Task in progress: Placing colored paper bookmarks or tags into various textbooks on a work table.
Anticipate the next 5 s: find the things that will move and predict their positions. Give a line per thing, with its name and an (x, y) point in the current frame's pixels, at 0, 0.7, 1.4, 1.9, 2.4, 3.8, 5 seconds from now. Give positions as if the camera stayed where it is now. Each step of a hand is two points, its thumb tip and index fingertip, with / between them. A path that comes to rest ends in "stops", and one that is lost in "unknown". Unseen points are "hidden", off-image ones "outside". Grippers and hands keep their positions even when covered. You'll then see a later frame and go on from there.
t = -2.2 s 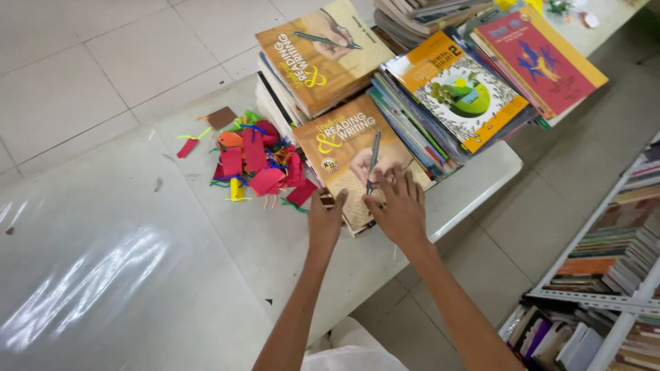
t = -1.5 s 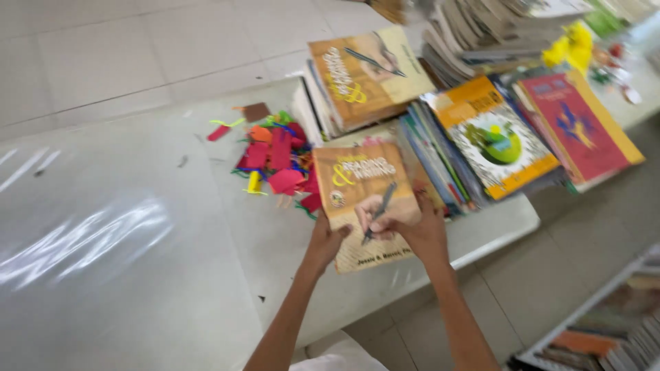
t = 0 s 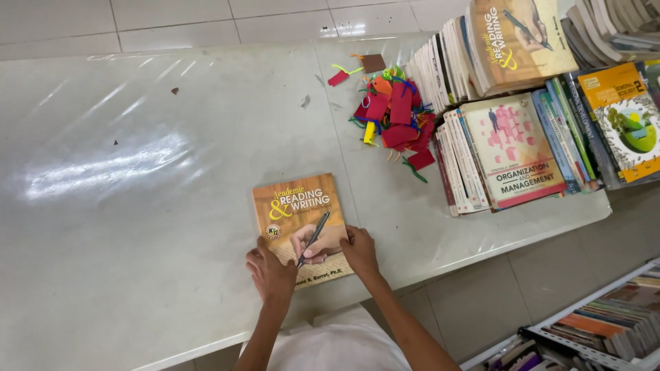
orange Academic Reading & Writing textbook: (303, 230) (303, 233) (274, 235) (275, 232) (275, 229) (269, 234) (267, 226)
red bookmark with green yarn: hidden hidden hidden hidden (387, 102) (277, 192) (275, 190)
left hand: (292, 264)/(261, 237) (358, 246)/(337, 216) (297, 265)/(281, 232) (297, 267)/(280, 230) (297, 264)/(279, 228) (290, 227)/(269, 205) (253, 237)/(206, 211)
right hand: (343, 239)/(346, 227) (332, 265)/(325, 246) (339, 228)/(335, 210) (384, 107)/(393, 98) (374, 102)/(382, 101) (277, 185)/(279, 168) (280, 198)/(275, 189)

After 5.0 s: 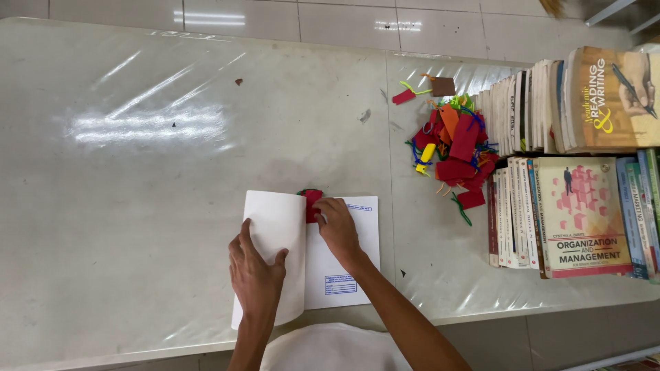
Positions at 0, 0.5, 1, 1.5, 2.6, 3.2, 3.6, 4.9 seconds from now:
orange Academic Reading & Writing textbook: (306, 255) (335, 261) (336, 262) (314, 256) (304, 116) (308, 116) stops
red bookmark with green yarn: (312, 204) (286, 58) stops
left hand: (285, 255)/(246, 221) (373, 262)/(359, 233) (343, 287)/(336, 256) (285, 272)/(264, 250) (281, 142)/(265, 117) (286, 168)/(271, 139) (297, 196)/(280, 163) (548, 220)/(538, 208)
right hand: (318, 216)/(315, 206) (395, 229)/(376, 235) (374, 259)/(379, 260) (351, 252)/(359, 254) (342, 139)/(355, 115) (339, 163)/(353, 138) (356, 186)/(363, 164) (536, 253)/(570, 220)

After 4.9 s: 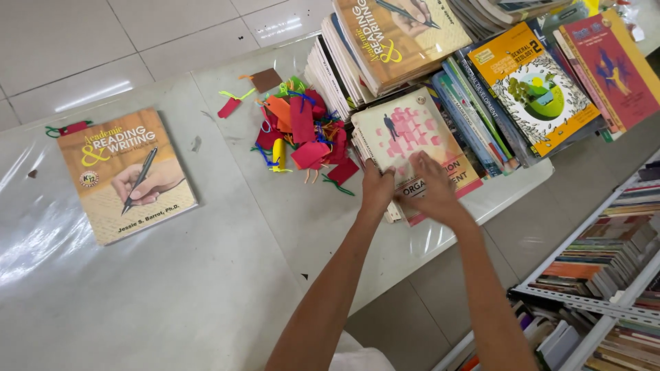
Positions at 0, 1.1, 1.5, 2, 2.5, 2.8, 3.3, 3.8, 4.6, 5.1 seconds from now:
cream and pink Organization and Management textbook: (416, 155) (219, 301) (219, 300) (211, 302) (198, 311) (172, 324) (171, 325) (176, 318) stops
yellow paper bookmark: (279, 154) (279, 154) (279, 154) (279, 154) (279, 154) (279, 154) (279, 154) (282, 153) (292, 179) (236, 259)
left hand: (394, 166)/(385, 158) (192, 329)/(163, 316) (185, 333)/(160, 313) (174, 334)/(149, 316) (245, 311)/(228, 288) (180, 323)/(161, 306) (188, 298)/(178, 281) (236, 241)/(238, 230) (226, 258)/(234, 249) (232, 267)/(232, 254)
right hand: (400, 201)/(413, 156) (265, 293)/(274, 271) (258, 305)/(267, 280) (252, 307)/(263, 285) (202, 358)/(192, 337) (220, 328)/(212, 314) (280, 221)/(282, 209) (281, 160)/(289, 160) (293, 189)/(297, 181) (236, 261)/(230, 227)

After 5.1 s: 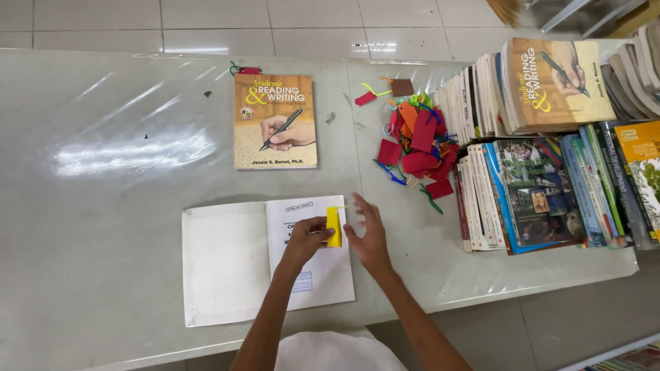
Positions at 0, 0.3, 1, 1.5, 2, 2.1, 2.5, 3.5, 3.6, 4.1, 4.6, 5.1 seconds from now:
cream and pink Organization and Management textbook: (268, 260) (268, 260) (268, 260) (268, 260) (268, 260) (274, 253) (276, 249) (306, 252) (306, 252) (306, 254) (287, 221) (275, 119)
yellow paper bookmark: (333, 227) (313, 236) (285, 205) (278, 201) (279, 204) (278, 204) (280, 203) (236, 39) stops
left hand: (332, 232)/(332, 221) (311, 239)/(313, 234) (270, 220)/(269, 204) (281, 228)/(272, 210) (230, 244)/(210, 230) (215, 256)/(182, 249) (214, 249)/(184, 248) (317, 250)/(311, 231) (289, 257)/(276, 233) (276, 260)/(270, 239) (256, 229)/(250, 211) (249, 126)/(239, 109)
right hand: (346, 227)/(353, 197) (319, 238)/(318, 236) (289, 207)/(293, 204) (283, 205)/(290, 201) (280, 209)/(290, 204) (278, 212)/(290, 205) (278, 212)/(282, 201) (341, 252)/(349, 244) (340, 253)/(348, 248) (339, 258)/(344, 254) (323, 223)/(322, 219) (310, 122)/(312, 119)

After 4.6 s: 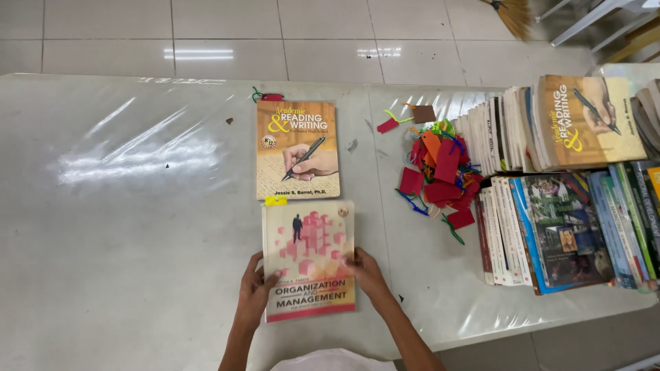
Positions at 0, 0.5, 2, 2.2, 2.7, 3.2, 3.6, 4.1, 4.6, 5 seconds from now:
cream and pink Organization and Management textbook: (308, 260) (296, 154) (294, 130) stops
left hand: (280, 272)/(272, 251) (269, 160)/(258, 142) (261, 148)/(259, 146) (262, 174)/(254, 166) (286, 260)/(286, 256) (275, 302)/(274, 301) (277, 306)/(275, 307) (282, 293)/(274, 295) (297, 310)/(293, 306) (302, 305)/(301, 296)
right hand: (343, 258)/(342, 254) (330, 154)/(332, 151) (330, 142)/(333, 139) (335, 165)/(336, 166) (339, 252)/(338, 246) (348, 292)/(346, 287) (354, 305)/(353, 302) (438, 300)/(435, 299) (443, 299)/(442, 298) (446, 293)/(445, 295)

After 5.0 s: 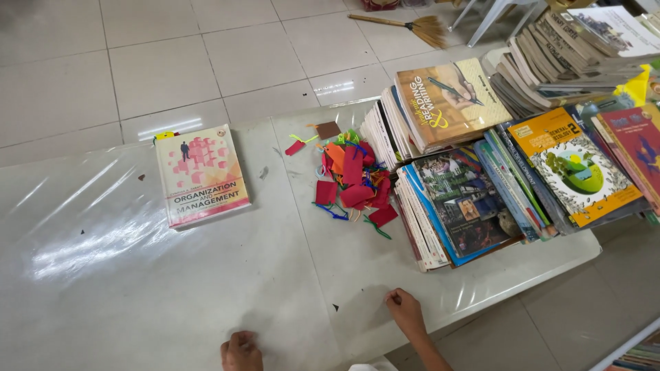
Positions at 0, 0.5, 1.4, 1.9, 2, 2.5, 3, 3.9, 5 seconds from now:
dark photo-collage textbook: (464, 202) (464, 202) (464, 202) (465, 205) (464, 204) (464, 206) (460, 208) (391, 251) (261, 311)
left hand: (251, 344)/(247, 336) (288, 283)/(287, 281) (375, 207)/(375, 205) (440, 222)/(433, 208) (436, 221)/(423, 208) (454, 204)/(446, 204) (441, 229)/(411, 212) (358, 277)/(353, 252) (242, 340)/(216, 323)
right hand: (387, 298)/(389, 301) (380, 246)/(381, 248) (385, 186)/(386, 185) (451, 191)/(463, 176) (451, 191)/(461, 173) (449, 194)/(461, 175) (459, 193)/(476, 182) (399, 235)/(431, 225) (297, 302)/(300, 288)

